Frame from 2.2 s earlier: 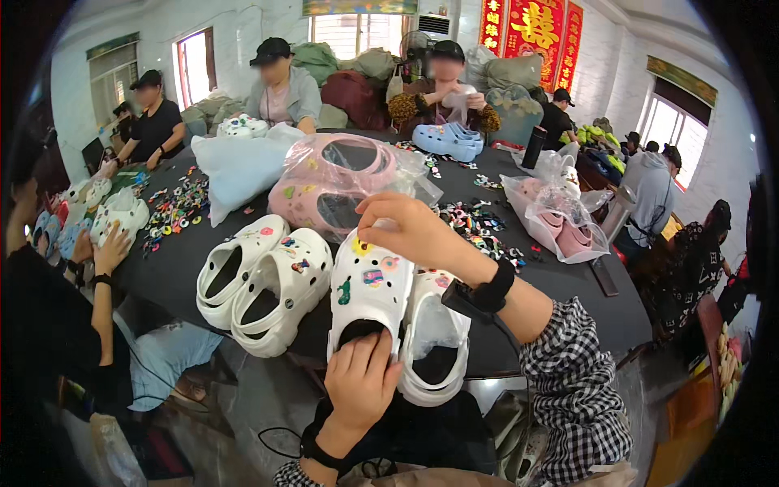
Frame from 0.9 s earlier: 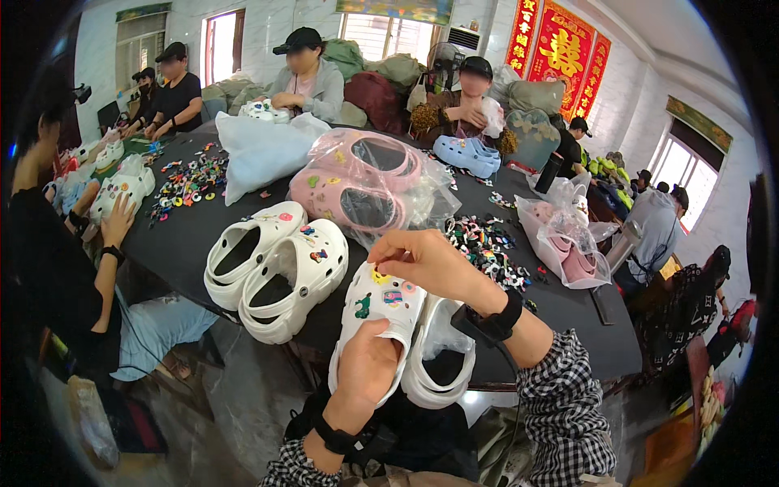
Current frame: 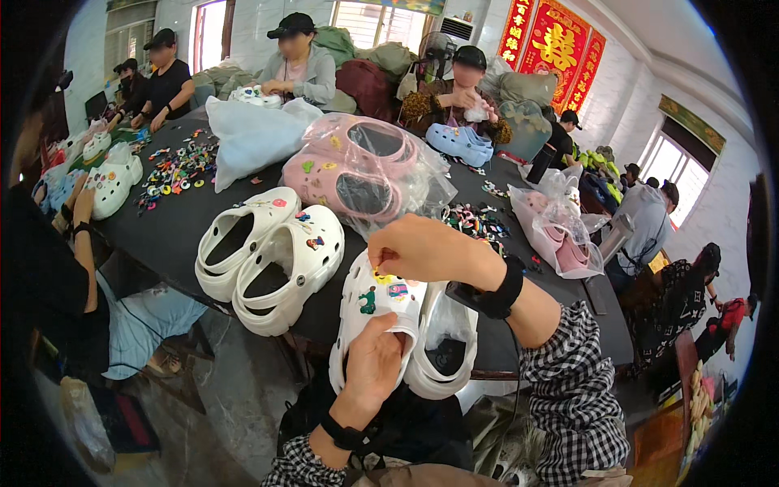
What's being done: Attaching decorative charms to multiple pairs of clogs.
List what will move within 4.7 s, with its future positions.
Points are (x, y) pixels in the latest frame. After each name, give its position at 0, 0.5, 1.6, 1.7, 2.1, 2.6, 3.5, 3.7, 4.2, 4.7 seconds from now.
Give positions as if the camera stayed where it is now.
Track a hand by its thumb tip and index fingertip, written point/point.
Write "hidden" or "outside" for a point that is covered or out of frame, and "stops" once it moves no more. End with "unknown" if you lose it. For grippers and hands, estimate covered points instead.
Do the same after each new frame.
white clog with green figure and donut charms: (377, 317) (378, 319) (374, 315) (372, 317) (366, 313) (368, 312) (364, 312) (359, 313) (347, 313) (336, 320)
yellow sunflower charm: (382, 276) (382, 281) (369, 290) (367, 291) (361, 287) (357, 278) (352, 279) (348, 280) (322, 289) (308, 311)
left hand: (392, 315)/(394, 294) (393, 320)/(397, 303) (379, 330)/(382, 315) (374, 331)/(379, 319) (370, 325)/(375, 311) (347, 310)/(362, 292) (395, 347)/(376, 313) (390, 349)/(371, 314) (375, 352)/(346, 315) (366, 377)/(349, 348)
right hand: (381, 268)/(382, 264) (384, 272)/(389, 273) (374, 290)/(363, 249) (372, 290)/(361, 249) (365, 287)/(357, 247) (364, 278)/(365, 245) (517, 300)/(519, 288) (514, 300)/(519, 288) (502, 281)/(505, 274) (469, 271)/(470, 263)

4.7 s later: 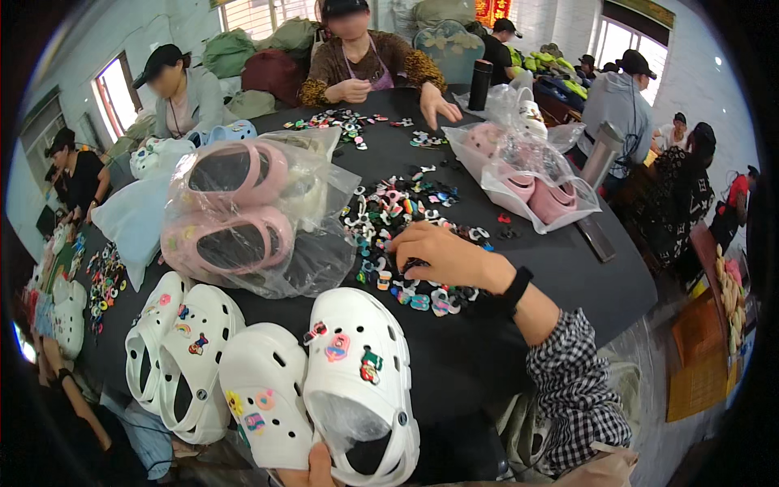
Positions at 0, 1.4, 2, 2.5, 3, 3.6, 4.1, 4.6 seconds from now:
white clog with green figure and donut charms: (268, 399) (252, 394) (251, 386) (253, 392) (262, 403) (274, 407) (268, 404) (273, 399)
left hand: (318, 450)/(294, 421) (312, 460)/(274, 430) (309, 461)/(268, 428) (311, 464)/(273, 434) (317, 464)/(288, 433) (322, 465)/(293, 435) (321, 461)/(299, 432) (326, 452)/(311, 428)
right hand: (411, 275)/(408, 265) (456, 243)/(455, 238) (417, 270)/(411, 258) (474, 246)/(472, 236) (445, 243)/(429, 239) (442, 262)/(432, 257) (475, 251)/(471, 237) (478, 312)/(484, 276)

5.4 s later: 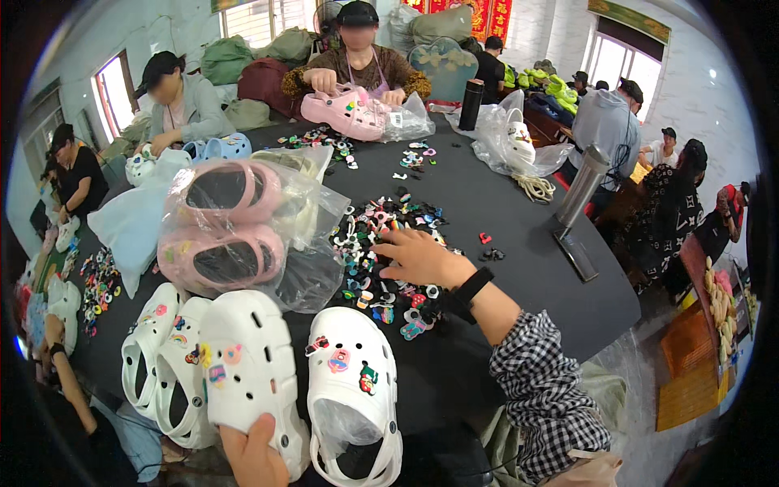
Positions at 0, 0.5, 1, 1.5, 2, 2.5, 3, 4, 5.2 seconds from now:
white clog with green figure and donut charms: (253, 380) (295, 362) stops
yellow sunflower charm: (204, 354) (253, 324) hidden hidden hidden hidden hidden hidden hidden
left hand: (272, 421)/(272, 414) (277, 431)/(266, 403) (389, 220)/(382, 208) (365, 253)/(355, 221) (377, 255)/(383, 221) (403, 289)/(409, 245) (398, 282)/(401, 260) (388, 307)/(417, 255) (386, 257)/(392, 250)
right hand: (386, 270)/(379, 248) (425, 261)/(420, 244) (449, 249)/(440, 238) (462, 242)/(456, 231) (439, 252)/(437, 248) (435, 253)/(430, 251) (427, 251)/(419, 248) (460, 219)/(452, 220) (443, 236)/(432, 231)

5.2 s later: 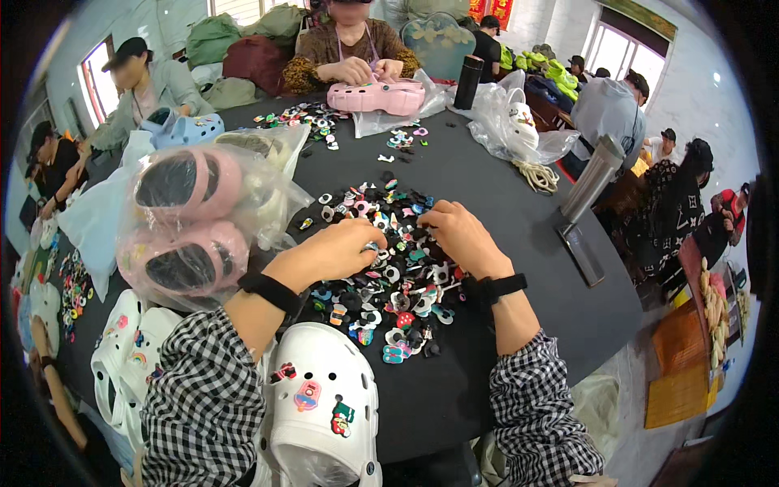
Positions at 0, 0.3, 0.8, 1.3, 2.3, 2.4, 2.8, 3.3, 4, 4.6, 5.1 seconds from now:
purple, blue and white charm: hidden (425, 223) (425, 227) (417, 252) (446, 251) (440, 247) (422, 231) (429, 284) (409, 264) (395, 249) (431, 225)
handful of assorted charms: hidden hidden hidden hidden hidden hidden (373, 319) (373, 319) (361, 325) (382, 243) (396, 237)
left hand: (368, 254)/(376, 246) (368, 255)/(370, 246) (355, 282)/(363, 256) (339, 245)/(347, 238) (326, 300)/(319, 250) (339, 298)/(333, 250) (386, 265)/(400, 215) (347, 293)/(310, 273) (338, 326)/(329, 288) (385, 265)/(383, 232) (366, 262)/(383, 229)
right hand: (435, 230)/(423, 223) (431, 231)/(427, 220) (432, 228)/(423, 221) (425, 249)/(420, 243) (453, 253)/(450, 251) (444, 245)/(440, 245) (427, 229)/(427, 225) (431, 281)/(424, 284) (389, 336)/(381, 336) (407, 253)/(403, 243) (436, 221)/(441, 216)

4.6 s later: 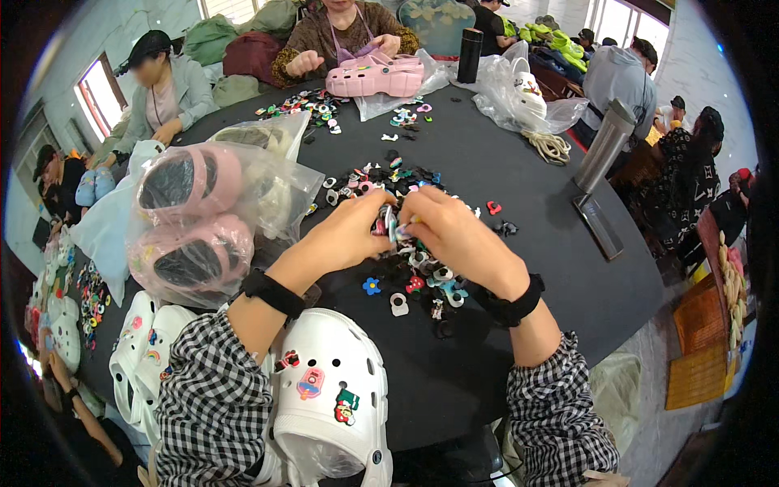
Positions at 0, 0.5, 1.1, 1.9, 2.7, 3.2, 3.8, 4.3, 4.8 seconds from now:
white clog with plastic stuffing and pink charm: (331, 401) (331, 401) (331, 401) (331, 401) (331, 401) (331, 401) (342, 400) (353, 399) (354, 398)
small yellow charm: hidden hidden hidden (386, 181) (371, 208) (395, 207) (360, 289) (338, 334) (348, 344)
purple, blue and white charm: (400, 230) (439, 203) (440, 181) (431, 196) hidden hidden hidden hidden hidden
handful of assorted charms: (388, 224) (404, 217) (404, 217) hidden hidden hidden hidden hidden hidden
left hand: (393, 247)/(390, 213) (374, 245)/(389, 210) (380, 230)/(390, 216) (389, 186)/(390, 174) (370, 202)/(379, 195) (368, 197)/(371, 179) (337, 443)/(343, 404) (335, 450)/(347, 427) (342, 449)/(346, 434)
right hand: (413, 233)/(409, 223) (444, 199)/(448, 193) (446, 182)/(447, 182) (439, 197)/(437, 192) (405, 229)/(404, 203) (400, 215)/(406, 209) (377, 286)/(382, 285) (349, 339)/(357, 329) (356, 351)/(358, 336)

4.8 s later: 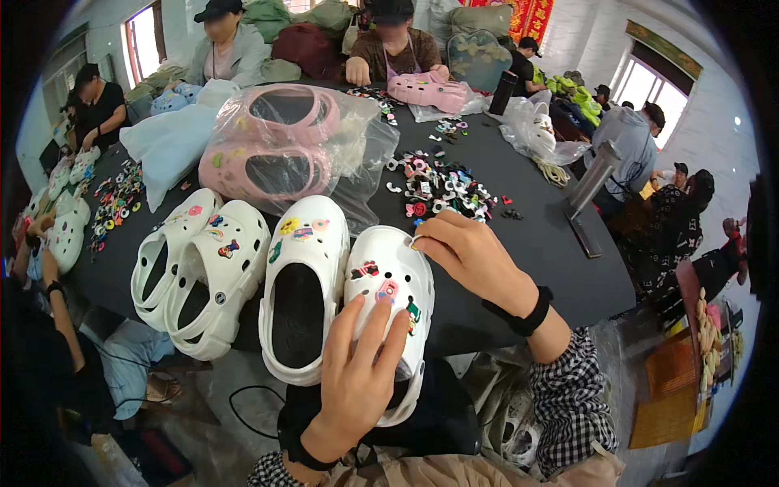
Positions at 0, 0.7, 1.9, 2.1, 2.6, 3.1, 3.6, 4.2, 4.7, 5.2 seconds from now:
white clog with plastic stuffing and pink charm: (387, 317) (393, 311) (394, 308) (392, 310) (391, 308) (377, 309) (379, 308) (384, 313) (394, 309) (387, 297)
small yellow charm: (414, 243) (420, 249) (413, 287) (407, 286) (406, 289) (393, 288) (395, 270) (399, 272) (409, 260) (400, 246)
left hand: (385, 343)/(399, 319) (393, 346)/(406, 324) (397, 341)/(406, 324) (396, 342)/(402, 326) (396, 344)/(396, 332) (376, 344)/(390, 327) (374, 333)/(391, 308) (357, 348)/(371, 317) (340, 358)/(318, 326) (300, 353)/(278, 344)
right hand: (421, 248)/(421, 240) (426, 257)/(417, 243) (419, 283)/(413, 274) (418, 284)/(405, 266) (407, 289)/(373, 228) (399, 288)/(376, 228) (396, 274)/(384, 221) (418, 326)/(413, 266) (415, 400)/(423, 307) (404, 383)/(415, 283)

